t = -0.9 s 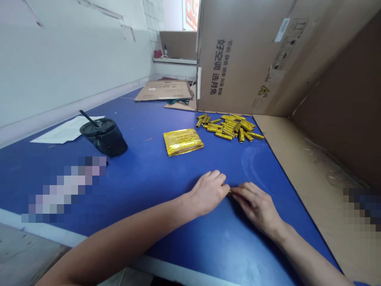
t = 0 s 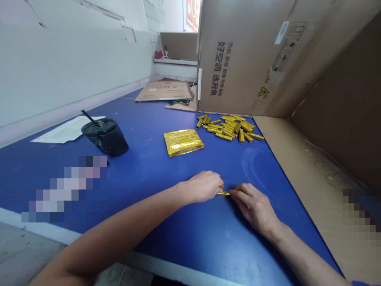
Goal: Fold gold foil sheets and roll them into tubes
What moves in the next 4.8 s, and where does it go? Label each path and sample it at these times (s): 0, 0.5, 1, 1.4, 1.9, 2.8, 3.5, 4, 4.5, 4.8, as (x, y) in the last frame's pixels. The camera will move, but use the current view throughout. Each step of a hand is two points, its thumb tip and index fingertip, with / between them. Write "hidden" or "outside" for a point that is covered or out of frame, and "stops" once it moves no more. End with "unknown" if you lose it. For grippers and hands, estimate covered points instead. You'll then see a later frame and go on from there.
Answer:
left hand: (221, 189)/(221, 194) (218, 190)/(219, 192) (225, 202)/(222, 202) (219, 206)/(221, 208) (220, 203)/(219, 206) (221, 216)/(224, 209) (220, 214)/(224, 206) (220, 213)/(225, 206) (222, 214)/(226, 205) (223, 219)/(226, 203)
right hand: (234, 196)/(227, 194) (235, 196)/(227, 193) (234, 199)/(228, 201) (233, 202)/(230, 208) (231, 202)/(230, 208) (235, 203)/(231, 209) (232, 203)/(228, 206) (231, 201)/(230, 205) (240, 206)/(230, 209) (237, 210)/(230, 208)

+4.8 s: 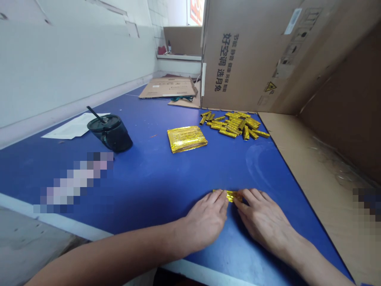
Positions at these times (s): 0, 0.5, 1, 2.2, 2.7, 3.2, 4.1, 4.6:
folded gold foil strip: (229, 195) (228, 195) (228, 196) (230, 192) (228, 190) (227, 190) (225, 191) (223, 183)
left hand: (227, 216)/(229, 200) (234, 228)/(229, 200) (236, 239)/(229, 200) (239, 232)/(235, 189) (227, 237)/(223, 191) (229, 246)/(223, 196) (219, 187)/(221, 190) (219, 182)/(222, 183)
right hand: (241, 207)/(234, 205) (239, 219)/(230, 200) (237, 229)/(231, 198) (227, 235)/(230, 202) (239, 220)/(235, 193) (219, 226)/(217, 191) (234, 197)/(225, 183) (236, 199)/(231, 189)

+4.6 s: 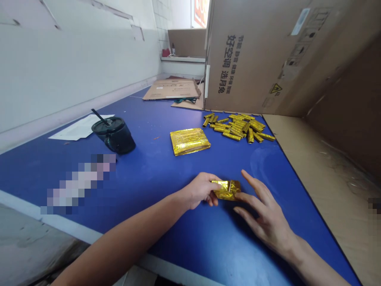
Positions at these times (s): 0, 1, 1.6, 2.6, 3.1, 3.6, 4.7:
folded gold foil strip: (226, 189) (233, 198) (231, 200) (231, 193) stops
left hand: (223, 187)/(226, 189) (232, 193)/(230, 198) (230, 189)/(228, 196) (229, 180)/(225, 185) (229, 180)/(226, 179) (229, 179)/(226, 174) (237, 229)/(235, 190)
right hand: (240, 206)/(235, 195) (241, 199)/(236, 199) (238, 203)/(240, 214) (238, 192)/(235, 191) (239, 197)/(228, 189) (227, 224)/(226, 193) (232, 231)/(231, 199)

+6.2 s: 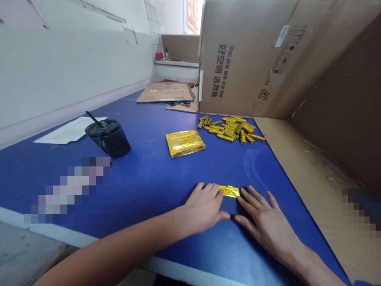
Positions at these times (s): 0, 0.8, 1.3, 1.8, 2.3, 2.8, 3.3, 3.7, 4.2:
folded gold foil strip: (227, 191) (228, 188) (224, 183) (226, 181) (225, 182) (224, 181) (225, 179) (225, 181) (220, 182)
left hand: (231, 214)/(223, 195) (223, 191)/(221, 185) (222, 186)/(224, 178) (223, 186)/(225, 184) (224, 186)/(225, 185) (222, 185)/(223, 182) (223, 185)/(224, 182) (219, 175)/(220, 180) (217, 178)/(218, 181)
right hand: (236, 217)/(235, 198) (237, 189)/(238, 192) (238, 187)/(236, 185) (240, 188)/(236, 188) (238, 186)/(237, 188) (237, 187)/(235, 184) (235, 186)/(231, 183) (234, 185)/(231, 180) (230, 183)/(228, 187)

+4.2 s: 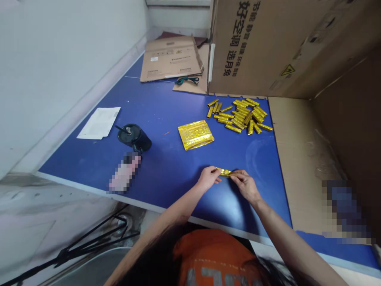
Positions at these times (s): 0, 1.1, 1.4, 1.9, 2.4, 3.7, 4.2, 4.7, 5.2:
folded gold foil strip: (224, 172) (223, 177) (223, 179) (225, 179) (226, 179) (228, 155) (228, 139) (229, 137) (227, 136)
left hand: (222, 170)/(222, 170) (218, 173)/(217, 171) (220, 174)/(219, 172) (222, 177)/(223, 174) (232, 201)/(228, 180) (230, 171)/(228, 154) (228, 150)/(228, 139) (224, 148)/(225, 136) (227, 148)/(225, 134)
right hand: (231, 176)/(229, 176) (229, 176)/(227, 174) (229, 177)/(227, 175) (228, 177)/(228, 173) (229, 178)/(228, 173) (229, 165)/(230, 153) (228, 147)/(231, 137) (221, 146)/(225, 135) (227, 143)/(230, 134)

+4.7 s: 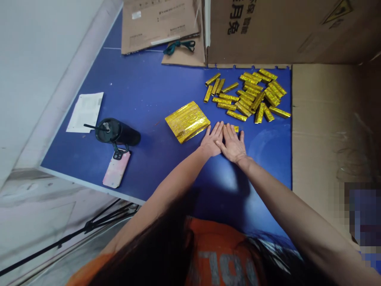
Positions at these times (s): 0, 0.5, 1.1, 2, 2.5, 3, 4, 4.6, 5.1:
folded gold foil strip: (230, 129) (227, 128) (226, 116) (226, 120) stops
right hand: (219, 141)/(225, 127) (226, 137)/(231, 125) (225, 125)/(230, 114) (225, 131)/(229, 119) (226, 131)/(230, 120) (216, 129)/(220, 118) (226, 133)/(228, 120) (225, 132)/(230, 118) (227, 130)/(236, 119)

